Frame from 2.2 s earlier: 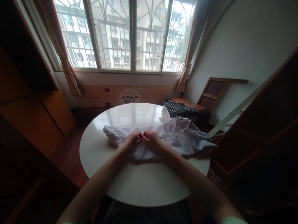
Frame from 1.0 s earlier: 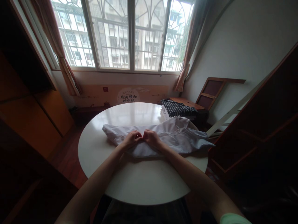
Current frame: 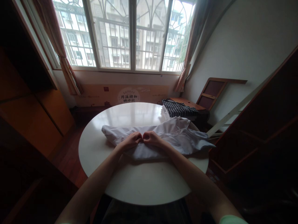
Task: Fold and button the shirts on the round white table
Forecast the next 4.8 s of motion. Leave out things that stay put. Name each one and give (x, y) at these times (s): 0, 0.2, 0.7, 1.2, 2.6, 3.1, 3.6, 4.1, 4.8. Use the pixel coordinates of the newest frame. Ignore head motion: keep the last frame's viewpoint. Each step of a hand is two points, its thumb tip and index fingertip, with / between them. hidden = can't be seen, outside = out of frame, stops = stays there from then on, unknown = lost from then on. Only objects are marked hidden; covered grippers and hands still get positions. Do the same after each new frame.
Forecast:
pale grey button shirt: (160, 138) (159, 138) (159, 138) (160, 138) (160, 138) (162, 138) (170, 138) stops
left hand: (141, 139)/(142, 141) (141, 140)/(143, 141) (141, 139)/(141, 140) (142, 139)/(142, 139) (141, 139)/(142, 139) (138, 135)/(134, 137) (135, 137)/(135, 137) (137, 138)/(138, 138) (138, 139)/(137, 140)
right hand: (143, 140)/(143, 140) (144, 141)/(143, 140) (144, 140)/(143, 139) (143, 139)/(141, 138) (145, 140)/(145, 139) (147, 139)/(148, 138) (154, 134)/(155, 134) (140, 138)/(139, 138) (141, 139)/(140, 139)

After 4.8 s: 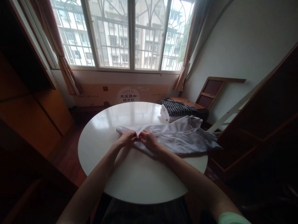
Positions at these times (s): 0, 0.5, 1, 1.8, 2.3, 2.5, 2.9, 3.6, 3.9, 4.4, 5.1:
pale grey button shirt: (169, 138) (168, 138) (168, 138) (168, 138) (168, 138) (169, 137) (168, 135) (164, 138) (162, 138) (160, 139) (160, 139)
left hand: (137, 138)/(136, 139) (137, 136)/(136, 137) (137, 137)/(137, 138) (137, 138)/(137, 138) (139, 137)/(134, 139) (138, 134)/(132, 137) (126, 122)/(128, 121) (116, 123)/(115, 116) (146, 144)/(145, 139) (147, 148)/(145, 147) (148, 154)/(147, 153)
right hand: (141, 138)/(139, 139) (140, 136)/(140, 138) (140, 137)/(140, 138) (140, 138)/(140, 138) (142, 136)/(142, 136) (145, 129)/(145, 130) (149, 125)/(151, 126) (147, 138)/(151, 139) (145, 138)/(149, 139) (148, 142)/(149, 135) (150, 148)/(151, 142)

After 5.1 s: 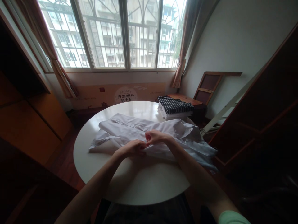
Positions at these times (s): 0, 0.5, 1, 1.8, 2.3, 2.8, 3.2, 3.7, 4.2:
left hand: (144, 154)/(143, 153) (142, 151)/(145, 148) (139, 145)/(143, 144) (139, 150)/(143, 148) (140, 151)/(142, 151) (140, 140)/(139, 137) (136, 135)/(137, 137) (140, 141)/(139, 137) (138, 138)/(141, 138)
right hand: (146, 147)/(148, 141) (144, 148)/(148, 145) (144, 141)/(147, 140) (145, 142)/(146, 142) (152, 125)/(153, 127) (150, 129)/(150, 131) (152, 128)/(151, 127) (157, 124)/(153, 123) (156, 126)/(153, 125)

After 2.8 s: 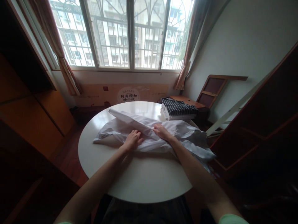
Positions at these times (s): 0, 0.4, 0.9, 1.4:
left hand: (143, 139)/(142, 137) (139, 135)/(140, 136) (143, 141)/(142, 137) (141, 138)/(144, 138)
right hand: (153, 129)/(153, 131) (155, 129)/(154, 127) (160, 125)/(156, 123) (159, 127)/(156, 126)

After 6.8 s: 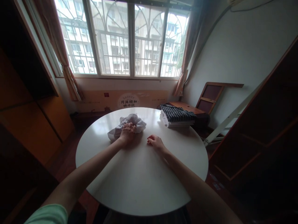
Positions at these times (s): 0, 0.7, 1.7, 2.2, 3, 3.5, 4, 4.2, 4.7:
pale grey button shirt: (127, 127) (123, 117) (123, 109) (123, 109) (121, 110) stops
black shirt with white stripes: (177, 114) (177, 114) (177, 114) (177, 114) (177, 114) (177, 113) (170, 121) (150, 135) (138, 136)
left hand: (133, 134)/(137, 127) (127, 123)/(130, 118) (127, 116)/(128, 110) (126, 116)/(127, 111) (129, 128)/(131, 126) (131, 132)/(135, 132) (131, 132)/(134, 132) (128, 130)/(131, 128) (134, 136)/(135, 130)
right hand: (149, 140)/(147, 140) (147, 144)/(144, 144) (145, 145)/(142, 146) (145, 145)/(142, 145) (176, 121)/(173, 121) (169, 124)/(170, 119) (156, 129)/(153, 129) (135, 146)/(132, 145) (141, 138)/(141, 137)

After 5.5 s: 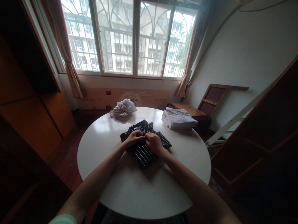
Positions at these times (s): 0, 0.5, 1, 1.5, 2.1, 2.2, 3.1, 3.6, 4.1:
right hand: (147, 139)/(145, 140) (148, 135)/(147, 136) (145, 138)/(145, 136) (147, 136)/(147, 138) (147, 135)/(146, 136) (147, 135)/(146, 135) (147, 136)/(147, 137) (146, 138)/(147, 138) (149, 135)/(150, 136)

